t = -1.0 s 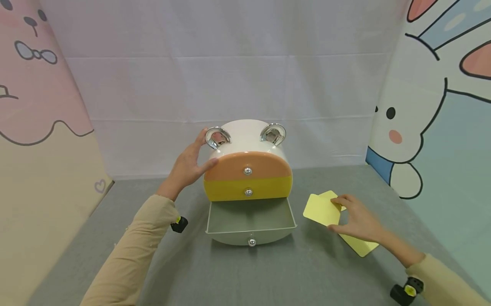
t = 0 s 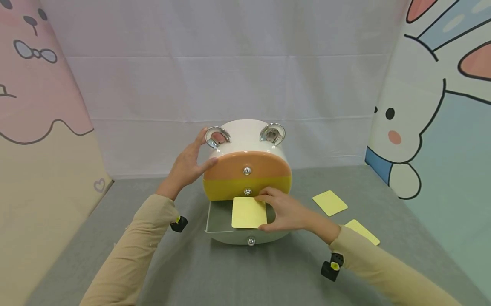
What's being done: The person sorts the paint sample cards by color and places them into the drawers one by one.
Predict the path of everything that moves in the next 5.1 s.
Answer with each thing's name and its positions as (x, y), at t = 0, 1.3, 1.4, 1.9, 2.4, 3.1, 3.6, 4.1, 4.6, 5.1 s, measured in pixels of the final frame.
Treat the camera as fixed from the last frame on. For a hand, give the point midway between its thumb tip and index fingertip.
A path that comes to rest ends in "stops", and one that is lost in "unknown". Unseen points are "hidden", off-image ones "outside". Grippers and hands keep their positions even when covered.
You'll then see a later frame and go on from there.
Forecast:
yellow paint sample card: (361, 234) (361, 234) (361, 234) (361, 234) (361, 234) (361, 234) (358, 235) (347, 219) (319, 207) (286, 209)
right hand: (255, 215) (249, 216) (251, 214) (292, 205) (347, 222) (362, 244) (363, 243) (352, 227) (326, 213) (293, 213)

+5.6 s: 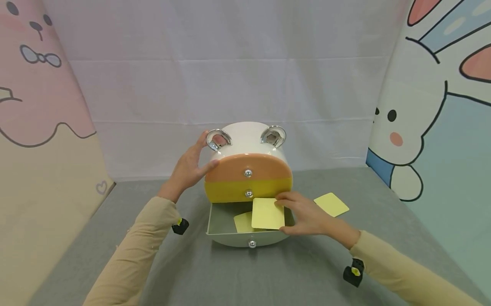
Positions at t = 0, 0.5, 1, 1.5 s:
yellow paint sample card: (269, 213) (264, 222) (259, 224) (259, 224)
right hand: (277, 217) (272, 217) (278, 213) (304, 204)

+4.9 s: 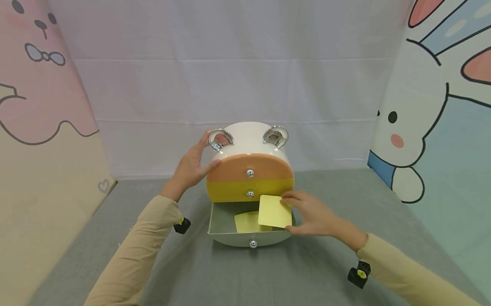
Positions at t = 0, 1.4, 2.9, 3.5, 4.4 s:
yellow paint sample card: (275, 212) (261, 217) (261, 217) (261, 217) hidden
gray-green drawer with silver knob: (252, 227) (252, 227) (252, 225) (252, 213) (251, 206)
right hand: (282, 215) (279, 223) (253, 241) (253, 225) (252, 212)

